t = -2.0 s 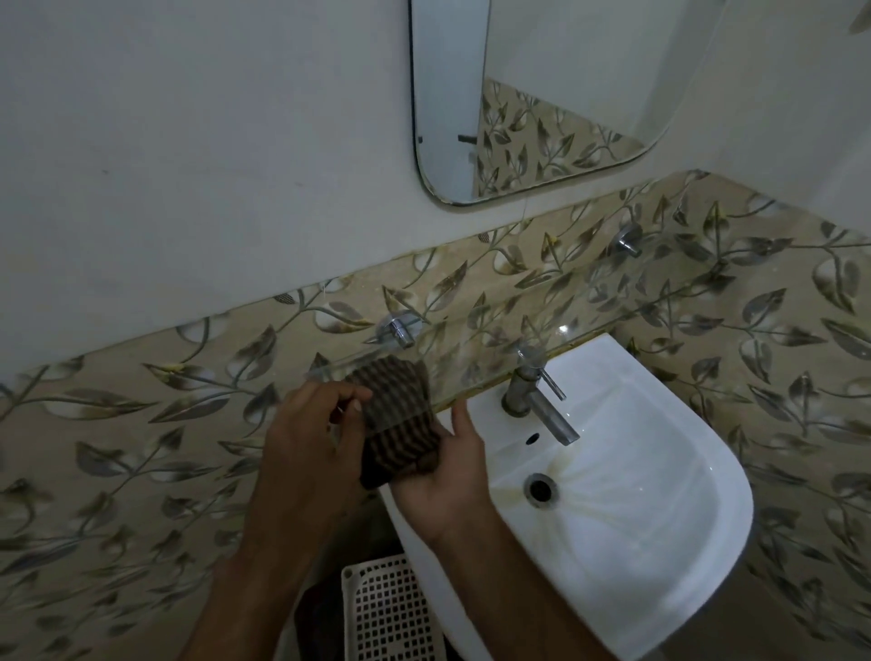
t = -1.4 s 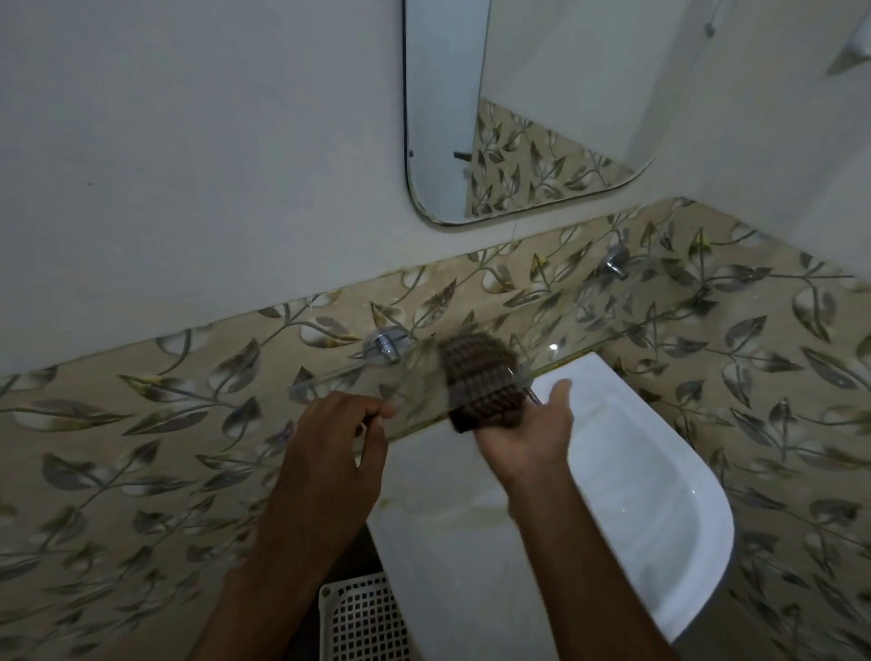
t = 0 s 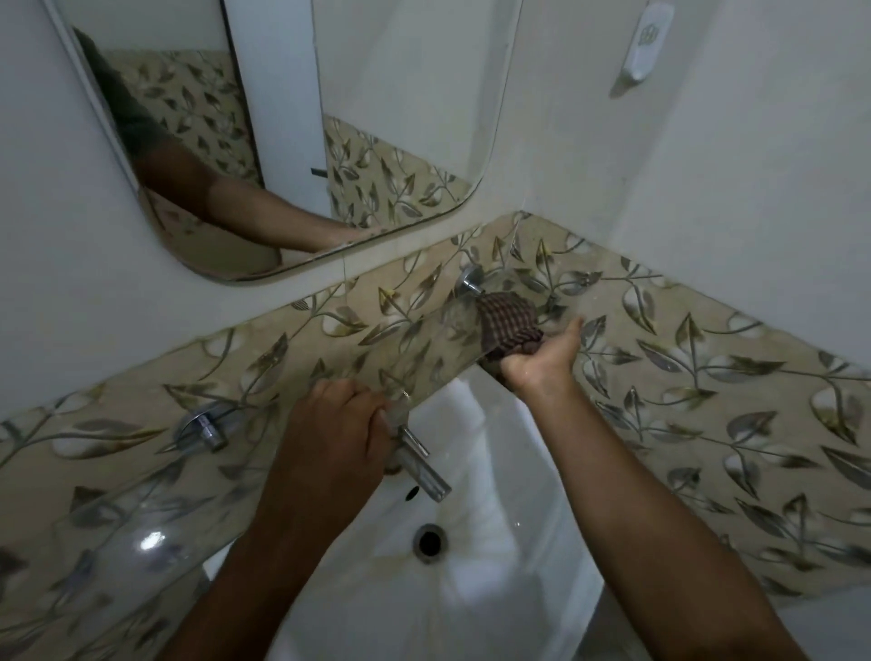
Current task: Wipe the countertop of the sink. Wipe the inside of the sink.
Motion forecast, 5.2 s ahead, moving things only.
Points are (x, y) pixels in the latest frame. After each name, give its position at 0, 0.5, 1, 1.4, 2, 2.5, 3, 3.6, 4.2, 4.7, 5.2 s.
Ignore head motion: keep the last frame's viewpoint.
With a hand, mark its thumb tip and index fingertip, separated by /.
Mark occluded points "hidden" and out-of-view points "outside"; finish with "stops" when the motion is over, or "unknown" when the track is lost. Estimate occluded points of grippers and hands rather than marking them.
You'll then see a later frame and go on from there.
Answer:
brown checkered cloth: (509, 327) (516, 320) (414, 383) (162, 590) (218, 643) (324, 417) (223, 494) (119, 593) outside outside (252, 581)
left hand: (373, 405)/(380, 412) (360, 418)/(368, 417) (238, 484)/(258, 474) (90, 562)/(113, 544) (42, 622)/(71, 590) (74, 585)/(113, 555) outside/(12, 589) outside outside outside outside/(214, 652)
right hand: (573, 305)/(506, 313) (580, 297)/(517, 303) (484, 351)/(406, 363) (272, 474)/(140, 527) (218, 610)/(194, 589) (339, 454)/(312, 404) (272, 515)/(230, 474) (205, 616)/(132, 570) outside outside (235, 639)/(238, 579)

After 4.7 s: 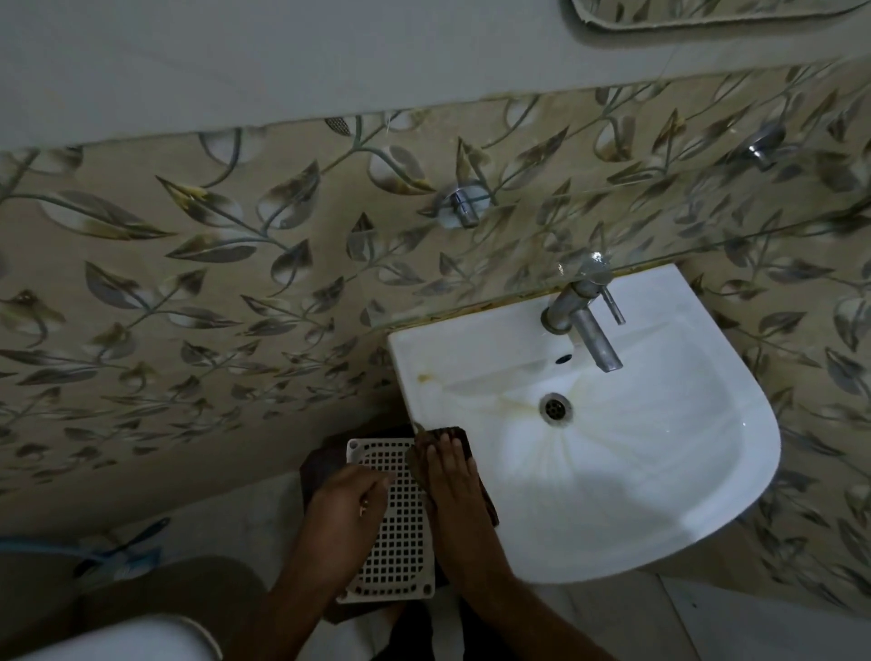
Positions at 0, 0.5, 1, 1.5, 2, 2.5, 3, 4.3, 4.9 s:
brown checkered cloth: (446, 457) (425, 363) (517, 324) (440, 421) (511, 528) (627, 507) (598, 520) (740, 382) (625, 291)
left hand: (385, 480)/(397, 485) (391, 406)/(405, 394) (403, 414)/(419, 403) (401, 430)/(415, 420) (474, 522)/(481, 517) (542, 562)/(551, 549) (580, 548)/(577, 536) (641, 458)/(639, 434) (602, 403)/(596, 380)
right hand: (428, 487)/(433, 437) (407, 396)/(414, 357) (507, 342)/(514, 314) (427, 459)/(425, 414) (502, 565)/(502, 513) (627, 530)/(631, 503) (574, 543)/(575, 517) (741, 399)/(754, 375) (615, 308)/(629, 284)

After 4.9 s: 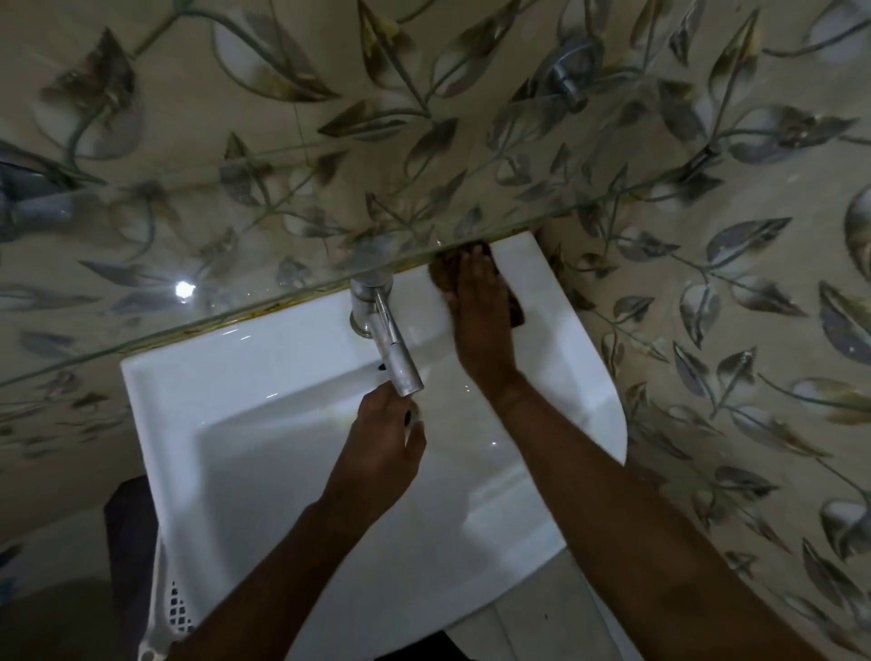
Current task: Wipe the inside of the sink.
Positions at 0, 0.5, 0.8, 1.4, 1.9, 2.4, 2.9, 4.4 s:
brown checkered cloth: (465, 273) (482, 273) (420, 292) (418, 326) (434, 359) (420, 362) (415, 365) (348, 414)
left hand: (416, 427)/(414, 396) (386, 414)/(378, 370) (374, 423)/(366, 378) (322, 431)/(326, 383) (350, 443)/(355, 403) (321, 421)/(332, 384) (244, 431)/(258, 396) (225, 499)/(246, 474)
right hand: (454, 295)/(470, 263) (463, 290)/(485, 261) (435, 320)/(431, 282) (385, 363)/(412, 327) (395, 360)/(425, 337) (385, 351)/(403, 347) (402, 362)/(413, 354) (343, 444)/(353, 403)

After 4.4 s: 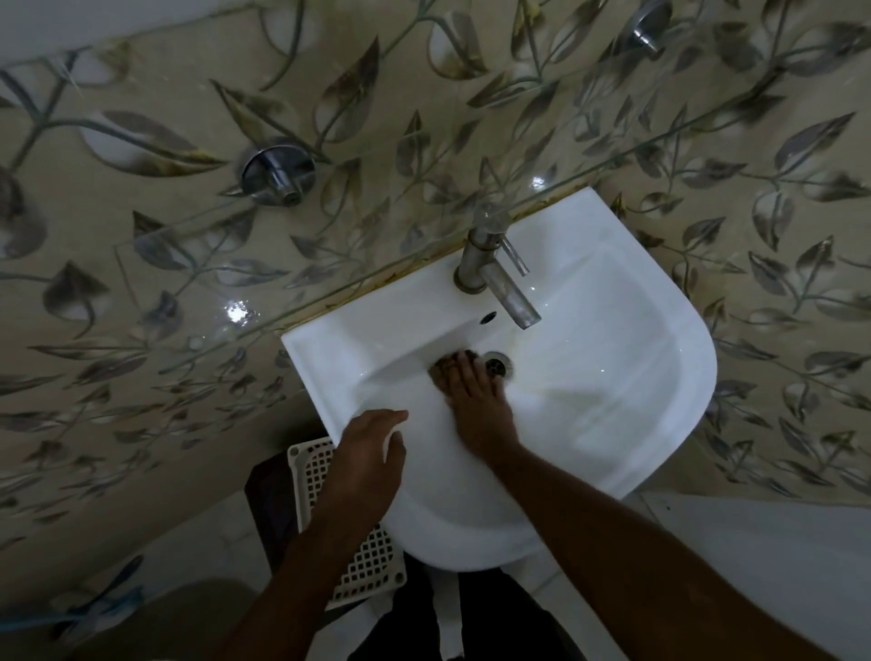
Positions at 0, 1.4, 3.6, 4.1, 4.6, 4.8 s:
brown checkered cloth: (453, 371) (508, 453) (424, 385) (398, 395) (367, 386) (402, 390)
left hand: (394, 431)/(401, 413) (487, 454)/(494, 442) (456, 404)/(448, 386) (442, 416)/(439, 394) (381, 418)/(381, 395) (367, 439)/(363, 417)
right hand: (454, 396)/(456, 361) (516, 475)/(496, 448) (448, 436)/(434, 402) (424, 450)/(420, 411) (372, 438)/(360, 401) (391, 411)/(397, 374)

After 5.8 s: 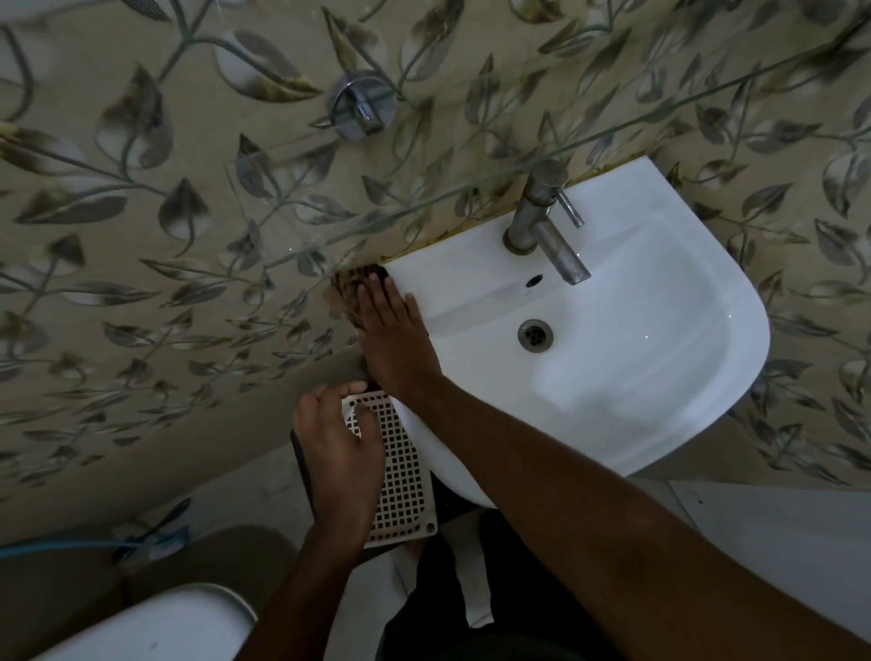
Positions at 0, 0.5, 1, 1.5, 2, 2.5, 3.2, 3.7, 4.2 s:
brown checkered cloth: (357, 292) (465, 434) (609, 427) (727, 337) (693, 239) (606, 193) (440, 288) (363, 319) (454, 346)
left hand: (357, 404)/(363, 388) (502, 465)/(509, 459) (599, 467)/(596, 447) (638, 441)/(641, 417) (613, 388)/(616, 365) (541, 378)/(543, 353) (435, 375)/(445, 359) (363, 372)/(372, 365) (466, 384)/(469, 366)
right hand: (362, 332)/(371, 293) (477, 499)/(473, 446) (602, 465)/(609, 433) (717, 366)/(745, 344) (708, 270)/(714, 245) (603, 218)/(614, 195) (442, 330)/(443, 291) (393, 348)/(380, 313) (467, 370)/(470, 342)

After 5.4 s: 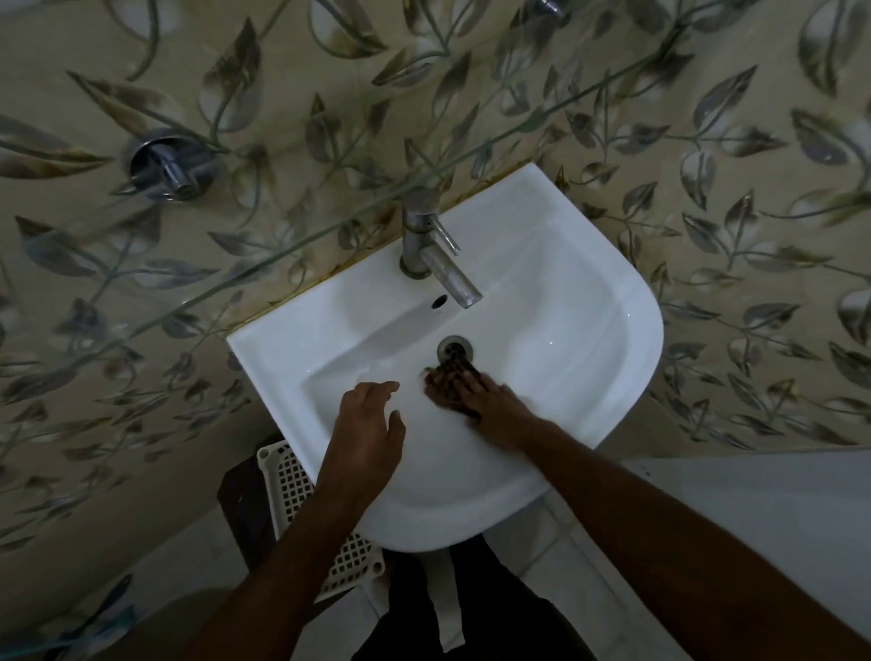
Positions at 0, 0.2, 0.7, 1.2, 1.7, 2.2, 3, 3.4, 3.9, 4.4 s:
brown checkered cloth: (452, 383) (436, 423) (536, 317) (472, 326) (393, 371) (376, 404) (312, 400) (275, 382) (262, 341) (288, 398)
left hand: (395, 415)/(396, 385) (413, 419)/(416, 391) (465, 426)/(468, 398) (441, 431)/(443, 401) (415, 424)/(416, 400) (356, 438)/(360, 416) (290, 451)/(291, 426) (277, 441)/(280, 412) (238, 444)/(247, 423) (267, 426)/(271, 403)
right hand: (465, 416)/(455, 375) (440, 452)/(429, 421) (565, 335)/(553, 326) (503, 352)/(489, 323) (414, 402)/(408, 372) (382, 441)/(376, 413) (310, 443)/(311, 394) (283, 435)/(277, 393) (281, 385)/(280, 346) (297, 449)/(296, 413)

